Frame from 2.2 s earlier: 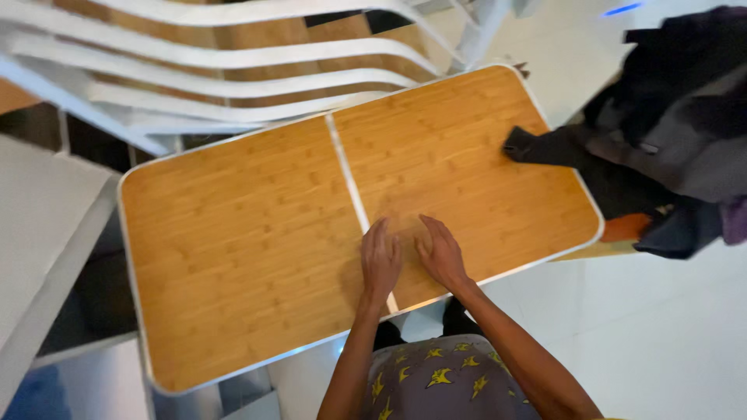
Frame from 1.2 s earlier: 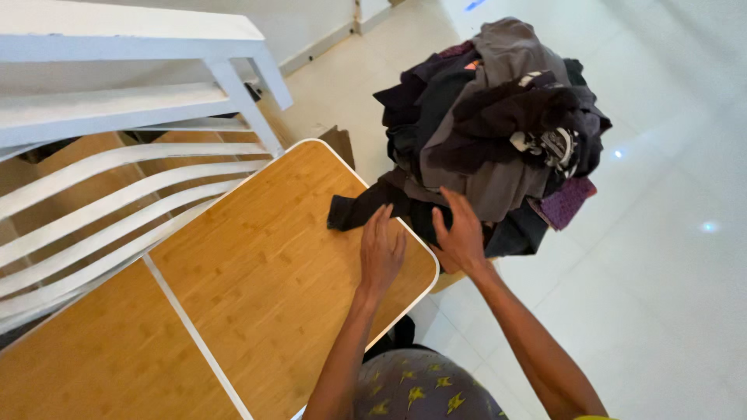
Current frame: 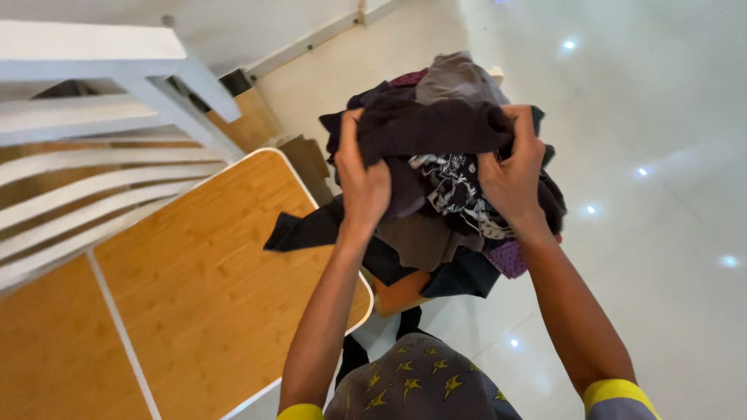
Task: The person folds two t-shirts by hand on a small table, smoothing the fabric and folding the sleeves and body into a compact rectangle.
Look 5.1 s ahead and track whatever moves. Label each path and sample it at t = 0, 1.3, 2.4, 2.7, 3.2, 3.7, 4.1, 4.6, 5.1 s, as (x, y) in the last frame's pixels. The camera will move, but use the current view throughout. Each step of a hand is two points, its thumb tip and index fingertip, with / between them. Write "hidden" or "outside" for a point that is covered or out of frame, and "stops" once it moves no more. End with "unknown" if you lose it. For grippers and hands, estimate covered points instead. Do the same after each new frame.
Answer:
black t-shirt with white print: (434, 157) (74, 300) (189, 272) (229, 275) (211, 273) (206, 269) (205, 289) (208, 298) (217, 297)
left hand: (374, 148)/(376, 118) outside (132, 374)/(119, 333) (172, 340)/(168, 323) (104, 350)/(107, 360) (35, 390)/(20, 394) outside (53, 360)/(35, 356) (47, 348)/(51, 347)
right hand: (477, 125)/(492, 117) (3, 330)/(17, 313) (152, 218)/(147, 205) (213, 237)/(219, 221) (176, 308)/(162, 289) (171, 327)/(171, 299) (170, 354)/(180, 319) (163, 312)/(156, 289) (177, 290)/(175, 270)

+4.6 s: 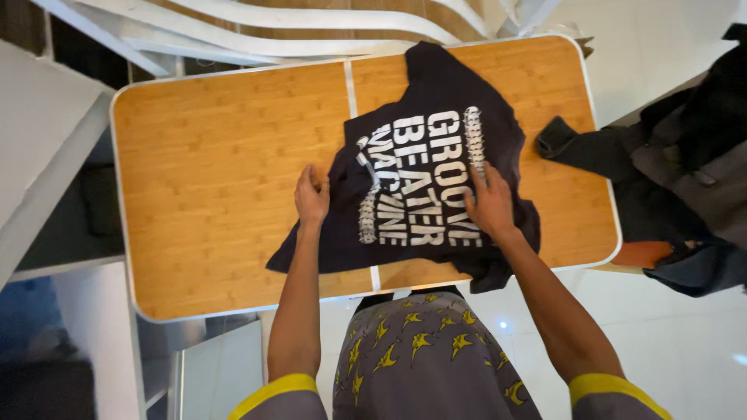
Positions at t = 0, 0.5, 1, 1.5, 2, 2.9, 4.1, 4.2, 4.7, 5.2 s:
black t-shirt with white print: (409, 184) (410, 184) (414, 179) (410, 179) (402, 176) (397, 178) (401, 175) (401, 173) (399, 165) (400, 175)
left hand: (325, 178)/(309, 165) (312, 162)/(310, 162) (268, 158)/(260, 145) (328, 128)/(313, 111) (343, 102)/(331, 81) (432, 40)/(429, 51) (440, 31)/(430, 30) (435, 22)/(426, 21) (415, 36)/(408, 12) (332, 132)/(301, 113)
right hand: (465, 191)/(473, 167) (467, 175)/(469, 153) (476, 153)/(485, 136) (444, 123)/(444, 100) (459, 57)/(481, 42) (473, 41)/(471, 44) (471, 33)/(474, 23) (472, 27)/(478, 23) (473, 24)/outside (465, 115)/(478, 87)

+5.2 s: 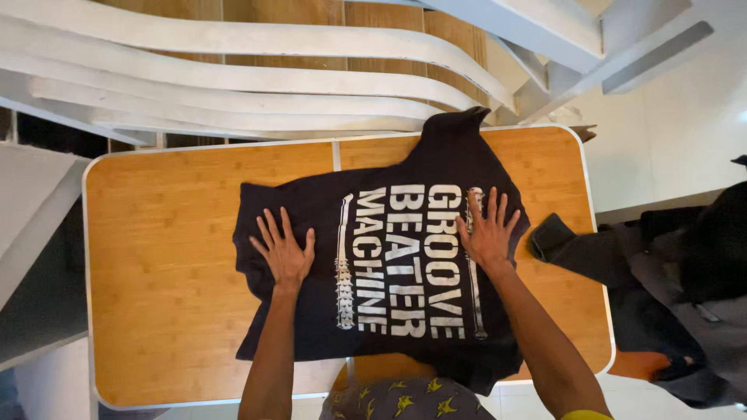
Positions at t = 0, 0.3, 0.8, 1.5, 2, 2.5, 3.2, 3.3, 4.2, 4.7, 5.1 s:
black t-shirt with white print: (385, 259) (385, 259) (385, 259) (384, 263) (382, 273) (392, 293) (389, 308) (389, 308) (366, 281) stops
left hand: (312, 231)/(280, 209) (310, 239)/(272, 219) (308, 310)/(274, 282) (288, 348)/(248, 333) (360, 386)/(354, 379) (453, 388)/(445, 386) (376, 391)/(373, 388) (334, 393)/(323, 397) (230, 378)/(207, 394) (282, 305)/(268, 285) (278, 257)/(257, 237)
right hand: (457, 220)/(472, 191) (461, 242)/(483, 212) (456, 298)/(479, 272) (487, 354)/(536, 354) (493, 370)/(523, 366) (519, 392)/(521, 373) (515, 417)/(529, 405) outside/(493, 413) (394, 403)/(398, 394) (411, 311)/(410, 289) (432, 284)/(440, 267)

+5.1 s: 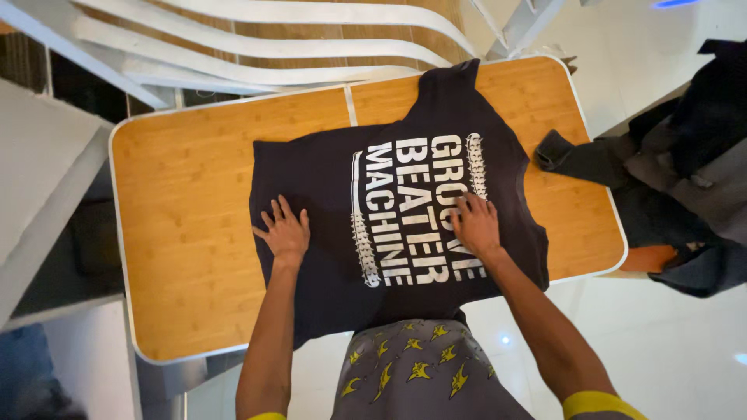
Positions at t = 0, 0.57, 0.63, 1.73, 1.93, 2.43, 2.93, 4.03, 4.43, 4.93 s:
black t-shirt with white print: (397, 216) (397, 216) (397, 216) (396, 202) (397, 202) (397, 213) (397, 213) (402, 214) (399, 214) (394, 187)
left hand: (305, 209)/(283, 194) (302, 171)/(282, 159) (303, 162)/(276, 153) (403, 74)/(400, 67) (431, 95)/(424, 73) (366, 178)/(353, 152) (368, 289)/(344, 257) (318, 342)/(317, 329) (287, 325)/(286, 314) (258, 262)/(254, 260)
right hand: (451, 212)/(456, 197) (462, 151)/(467, 133) (466, 140)/(471, 126) (450, 74)/(451, 60) (442, 76)/(445, 58) (438, 151)/(436, 127) (494, 241)/(513, 219) (515, 312)/(512, 307) (548, 260)/(544, 241) (536, 164)/(535, 164)

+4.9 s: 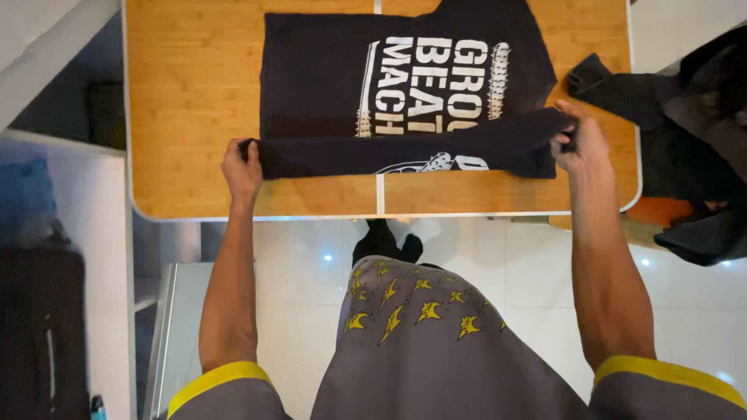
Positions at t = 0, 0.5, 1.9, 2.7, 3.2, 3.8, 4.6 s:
black t-shirt with white print: (406, 99) (410, 101) (401, 115) (405, 112) (407, 111) (404, 114) (423, 102)
left hand: (253, 143)/(249, 141) (264, 129)/(258, 133) (260, 181)/(253, 173) (258, 153)/(249, 154) (259, 147)/(249, 154) (371, 136)/(362, 117) (463, 103)/(461, 102)
right hand: (562, 102)/(560, 102) (552, 95)/(545, 91) (550, 171)/(553, 172) (541, 161)/(553, 160) (542, 163)/(549, 167) (528, 144)/(544, 137) (526, 93)/(527, 80)

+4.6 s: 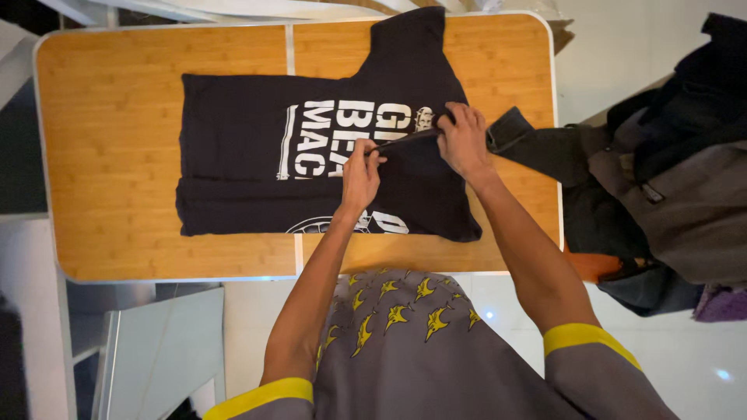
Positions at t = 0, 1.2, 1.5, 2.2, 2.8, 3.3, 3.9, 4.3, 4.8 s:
black t-shirt with white print: (333, 154) (332, 154) (327, 156) (332, 160) (330, 152) (323, 148) (323, 148) (327, 154) (301, 137)
left hand: (375, 151)/(374, 149) (362, 206)/(350, 192) (357, 213)/(347, 182) (351, 212)/(340, 184) (349, 170)/(333, 149) (352, 224)/(340, 188) (240, 132)/(241, 88) (224, 99)/(225, 82) (183, 115)/(183, 98)
right hand: (442, 134)/(440, 123) (442, 196)/(451, 203) (448, 207)/(469, 199) (437, 221)/(449, 207) (427, 222)/(438, 213) (410, 203)/(419, 201) (409, 71)/(410, 45) (419, 44)/(412, 13) (428, 62)/(426, 44)

